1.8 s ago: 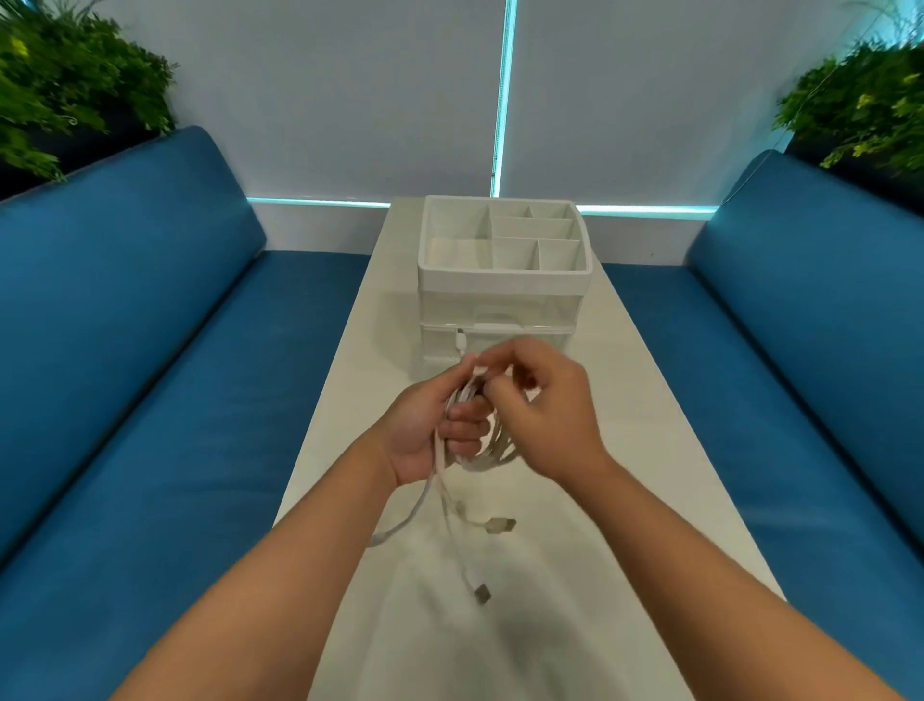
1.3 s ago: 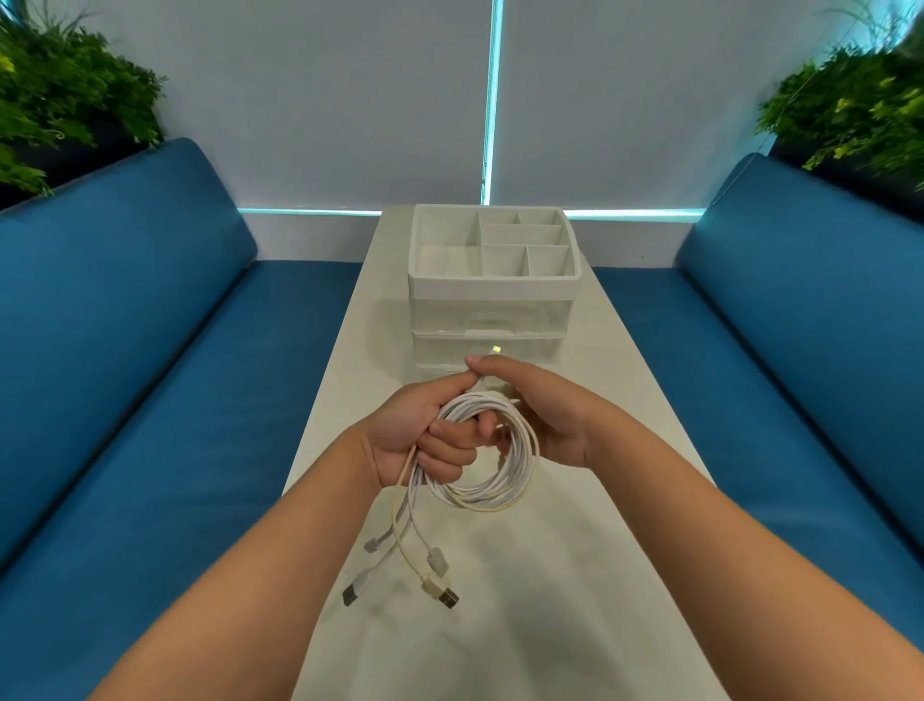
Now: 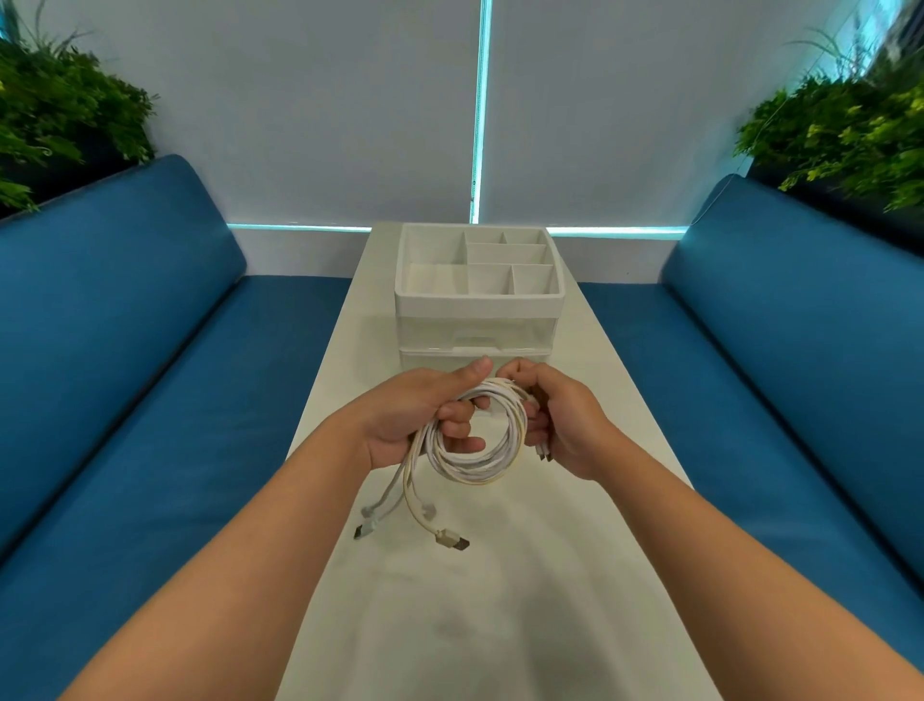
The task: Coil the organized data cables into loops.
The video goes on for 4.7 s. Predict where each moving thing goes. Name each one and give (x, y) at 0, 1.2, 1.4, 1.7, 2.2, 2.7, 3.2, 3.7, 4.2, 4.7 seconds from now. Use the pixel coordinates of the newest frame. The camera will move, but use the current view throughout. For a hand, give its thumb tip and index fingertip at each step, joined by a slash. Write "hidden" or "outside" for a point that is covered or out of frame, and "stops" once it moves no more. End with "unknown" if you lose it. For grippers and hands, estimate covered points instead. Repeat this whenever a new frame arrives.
bundle of white data cables: (475, 432) (478, 442) (480, 452) (488, 448) (484, 444) (484, 434) (486, 418) (488, 434) (486, 448) (467, 452)
left hand: (492, 365)/(486, 409) (463, 402)/(464, 419) (451, 394)/(453, 412) (438, 389)/(449, 410) (436, 405)/(446, 435) (496, 435)/(482, 411) (481, 382)/(488, 403) (490, 383)/(487, 417) (466, 378)/(456, 408) (441, 370)/(432, 373)
right hand: (513, 375)/(502, 393) (488, 416)/(487, 428) (488, 426)/(491, 436) (497, 423)/(501, 436) (496, 414)/(502, 439) (499, 403)/(499, 430) (503, 384)/(489, 412) (487, 416)/(482, 416) (494, 408)/(495, 436) (464, 418)/(473, 444)

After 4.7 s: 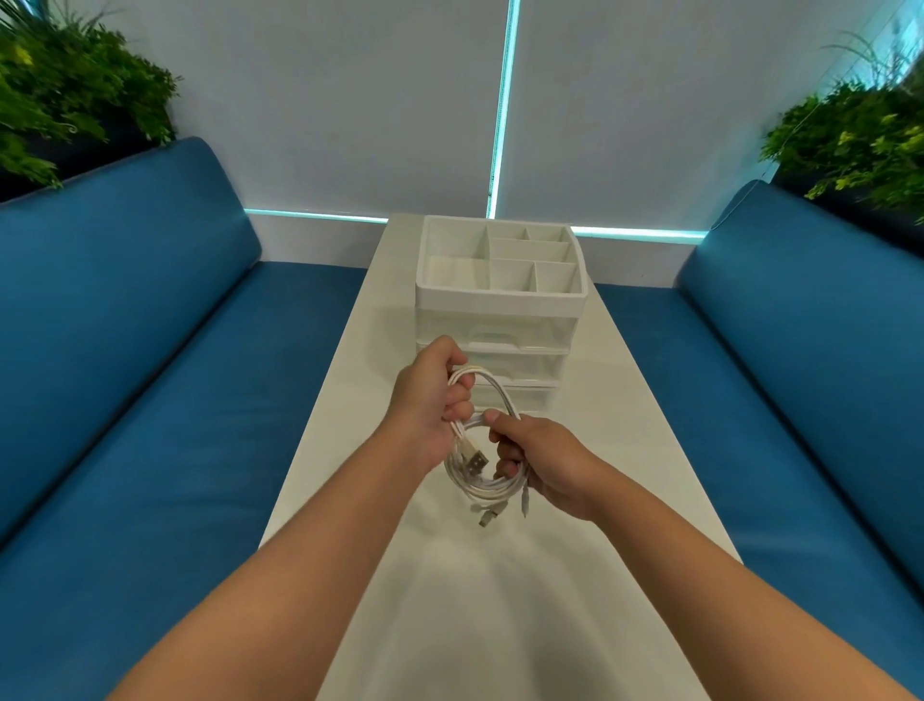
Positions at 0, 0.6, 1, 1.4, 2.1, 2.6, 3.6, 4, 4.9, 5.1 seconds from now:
bundle of white data cables: (485, 448) (494, 439) (505, 430) (499, 427) (488, 438) (497, 430) (529, 414) (520, 417) (532, 417) (531, 434)
left hand: (462, 364)/(454, 366) (461, 391)/(460, 385) (486, 414)/(481, 365) (494, 420)/(482, 384) (487, 426)/(468, 425) (494, 406)/(496, 426) (483, 405)/(490, 438) (490, 427)/(508, 434) (516, 402)/(501, 427) (520, 409)/(505, 438)
right hand: (483, 414)/(491, 440) (493, 401)/(496, 430) (512, 391)/(508, 418) (506, 388)/(498, 417) (486, 407)/(481, 438) (507, 387)/(510, 411) (526, 382)/(525, 392) (513, 392)/(510, 397) (529, 386)/(525, 396) (529, 417)/(513, 385)

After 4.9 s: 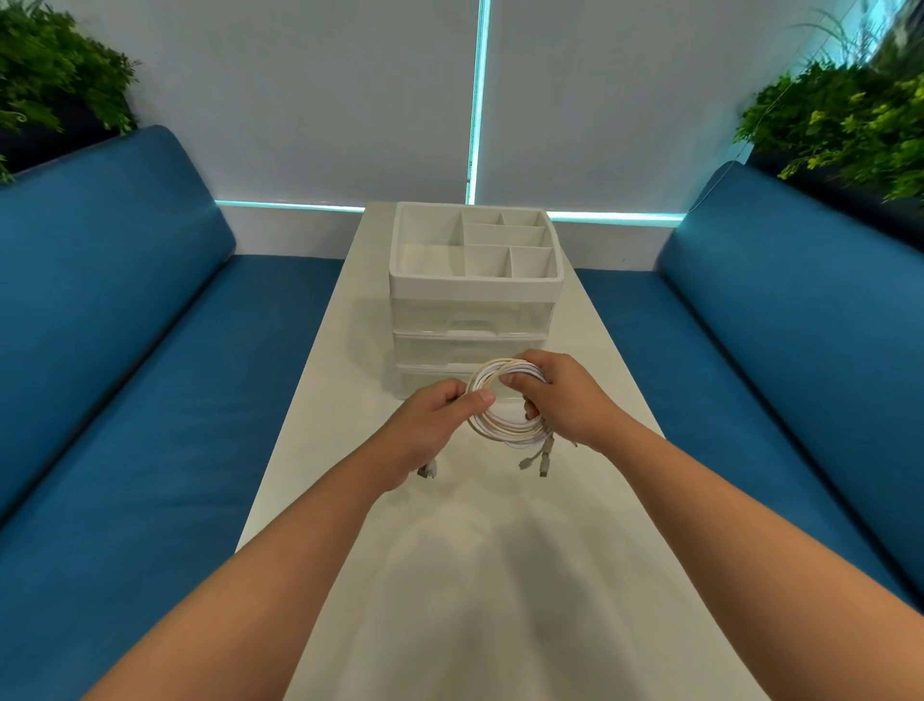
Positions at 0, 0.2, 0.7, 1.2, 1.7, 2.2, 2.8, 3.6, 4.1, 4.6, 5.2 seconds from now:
bundle of white data cables: (508, 403) (508, 420) (512, 431) (520, 438) (495, 414) (493, 424) (497, 446) (491, 412) (486, 396) (486, 392) (482, 402)
left hand: (492, 389)/(477, 415) (495, 396)/(481, 425) (470, 382)/(469, 405) (451, 380)/(462, 397) (490, 403)/(494, 400) (489, 391)/(493, 402) (495, 415)/(476, 406) (462, 380)/(465, 388) (466, 370)/(475, 367) (471, 383)/(465, 374) (478, 398)/(492, 385)
right hand: (505, 373)/(501, 383) (505, 403)/(490, 372) (496, 404)/(511, 423) (501, 417)/(511, 427) (486, 396)/(482, 401) (487, 377)/(496, 403) (482, 418)/(497, 431) (487, 388)/(492, 399) (478, 371)/(476, 383) (475, 365)/(480, 378) (467, 372)/(462, 387)

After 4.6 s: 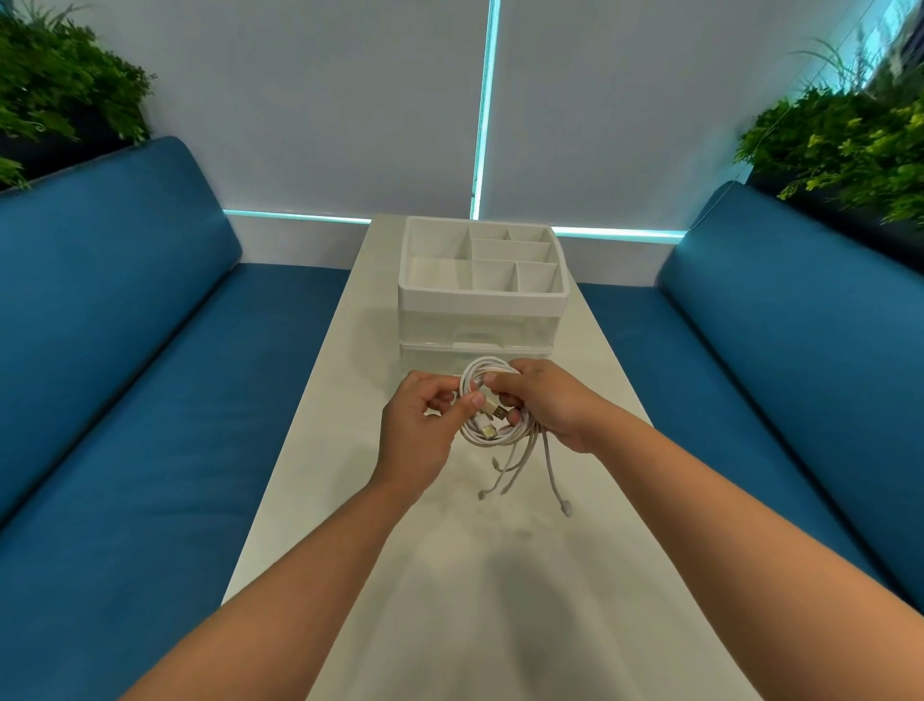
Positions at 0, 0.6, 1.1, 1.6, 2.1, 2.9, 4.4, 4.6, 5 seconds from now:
bundle of white data cables: (494, 405) (490, 414) (491, 424) (485, 423) (492, 442) (474, 464) (463, 421) (458, 412) (462, 409)
left hand: (478, 395)/(473, 387) (485, 410)/(499, 397) (491, 434)/(490, 423) (477, 440)/(483, 414) (473, 358)/(507, 416) (444, 400)/(464, 431) (424, 379)/(434, 393) (415, 381)/(427, 390) (428, 392)/(444, 399)
right hand: (483, 378)/(488, 391) (475, 385)/(470, 399) (478, 399)/(480, 413) (473, 395)/(483, 408) (478, 387)/(488, 404) (468, 436)/(457, 432) (502, 414)/(484, 423) (495, 410)/(477, 405) (481, 401)/(478, 390)

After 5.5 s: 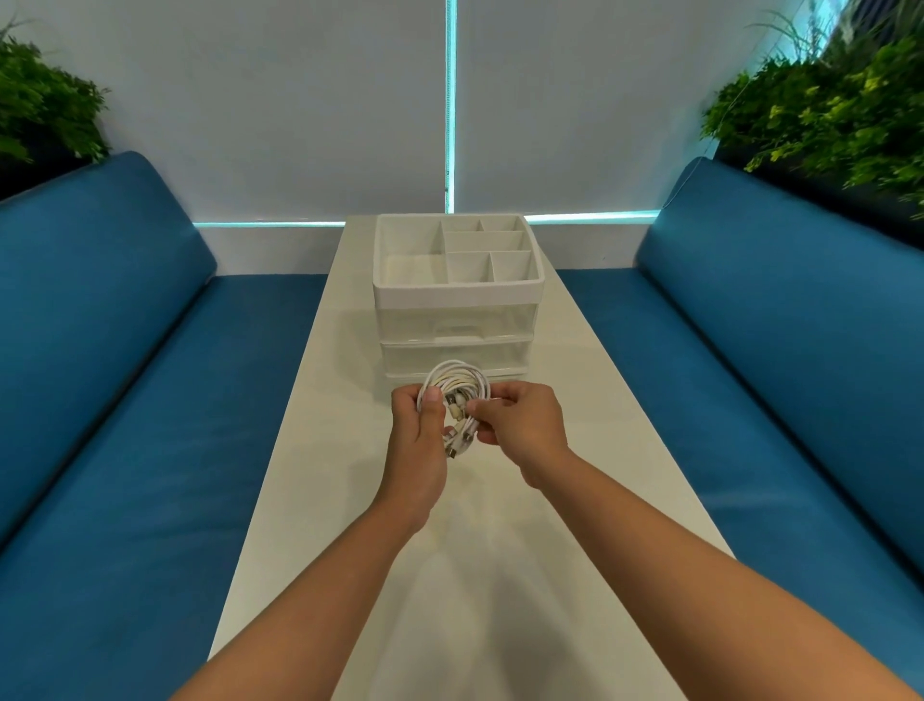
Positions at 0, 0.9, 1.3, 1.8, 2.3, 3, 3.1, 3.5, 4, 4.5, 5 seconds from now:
bundle of white data cables: (455, 405) (457, 400) (454, 397) (463, 401) (475, 398) (469, 416) (471, 421) (471, 421) (483, 402) (466, 391) (466, 392)
left hand: (430, 388)/(440, 393) (460, 410)/(442, 387) (458, 402)/(436, 380) (461, 392)/(452, 381) (474, 391)/(464, 378) (469, 397)/(455, 367) (470, 402)/(466, 391) (479, 402)/(479, 388) (452, 367)/(423, 346) (426, 377)/(465, 382) (436, 372)/(468, 377)
right hand: (467, 404)/(471, 400) (487, 389)/(487, 388) (476, 385)/(480, 383) (456, 402)/(494, 381) (510, 355)/(474, 344) (473, 407)/(473, 369) (473, 419)/(467, 381) (474, 394)/(468, 367) (502, 390)/(488, 399) (468, 398)/(467, 379) (467, 421)/(483, 340)

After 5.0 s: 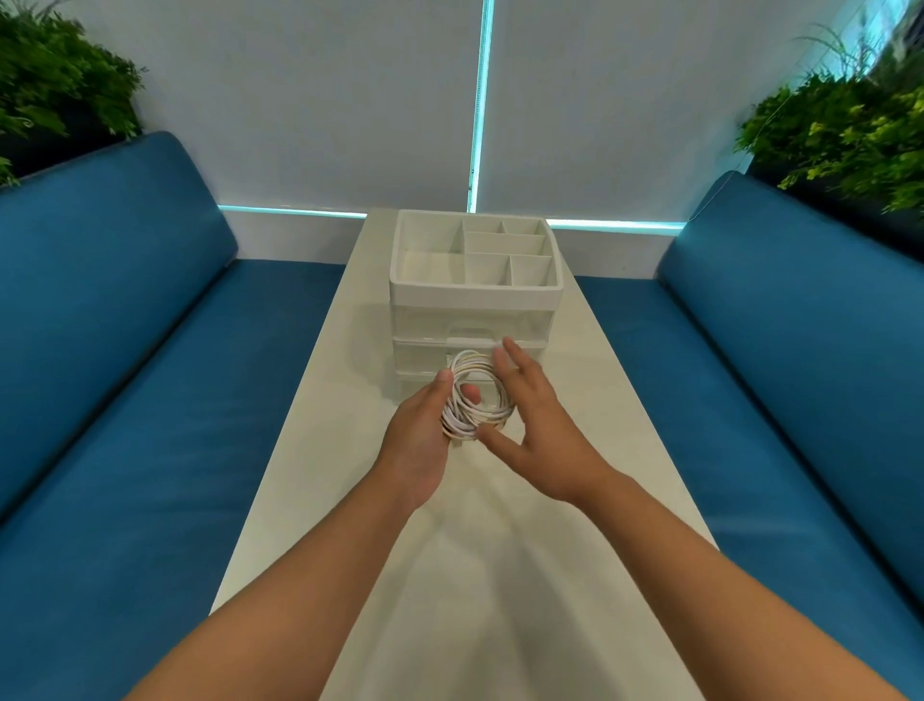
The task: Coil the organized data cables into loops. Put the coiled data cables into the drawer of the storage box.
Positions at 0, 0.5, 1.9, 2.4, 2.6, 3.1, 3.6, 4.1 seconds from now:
bundle of white data cables: (475, 396) (451, 413) (465, 437) (475, 425) (475, 430) (486, 419) (458, 439) (469, 401)
left hand: (446, 374)/(478, 381) (417, 372)/(446, 389) (455, 367)/(486, 396) (439, 354)/(471, 405) (437, 367)/(475, 405) (461, 363)/(488, 401) (443, 370)/(461, 415) (422, 372)/(463, 387)
right hand: (474, 426)/(496, 345) (451, 437)/(463, 403) (462, 368)/(469, 417) (471, 362)/(473, 408) (469, 373)/(456, 409) (507, 384)/(500, 403) (459, 372)/(445, 424) (493, 349)/(473, 378)

